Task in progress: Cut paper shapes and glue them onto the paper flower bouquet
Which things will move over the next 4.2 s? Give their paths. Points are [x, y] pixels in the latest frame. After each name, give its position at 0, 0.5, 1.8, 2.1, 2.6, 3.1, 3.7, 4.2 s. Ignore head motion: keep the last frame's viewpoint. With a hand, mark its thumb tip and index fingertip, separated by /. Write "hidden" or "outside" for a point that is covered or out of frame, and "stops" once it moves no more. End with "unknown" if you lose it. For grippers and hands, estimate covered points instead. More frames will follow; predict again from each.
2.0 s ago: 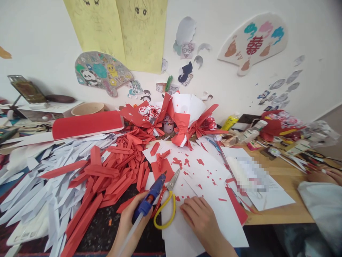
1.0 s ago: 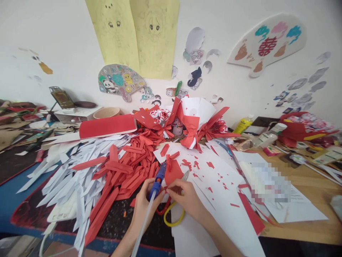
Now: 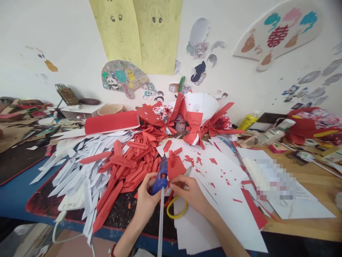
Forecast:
blue hot glue gun: [161, 178] [160, 179] [149, 186] [150, 188] [151, 188] [152, 189] [154, 192] [150, 216]
left hand: [166, 188]/[159, 177] [165, 189]/[158, 178] [164, 197]/[163, 199] [165, 199]/[162, 200] [167, 204]/[164, 205] [164, 197]/[156, 192] [166, 199]/[157, 192] [141, 239]/[157, 223]
right hand: [171, 185]/[169, 186] [173, 187]/[173, 190] [180, 205]/[168, 208] [179, 206]/[173, 205] [181, 210]/[175, 206] [169, 202]/[169, 202] [175, 195]/[175, 198] [197, 201]/[193, 197]

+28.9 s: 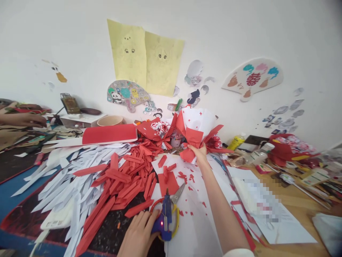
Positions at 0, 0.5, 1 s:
red and white paper bouquet: [194, 133] [189, 141] [183, 151]
left hand: [151, 227]/[158, 210] [157, 210]/[158, 194] [181, 144]/[182, 141]
right hand: [188, 144]/[195, 140] [189, 158]/[190, 150] [181, 171]/[181, 156]

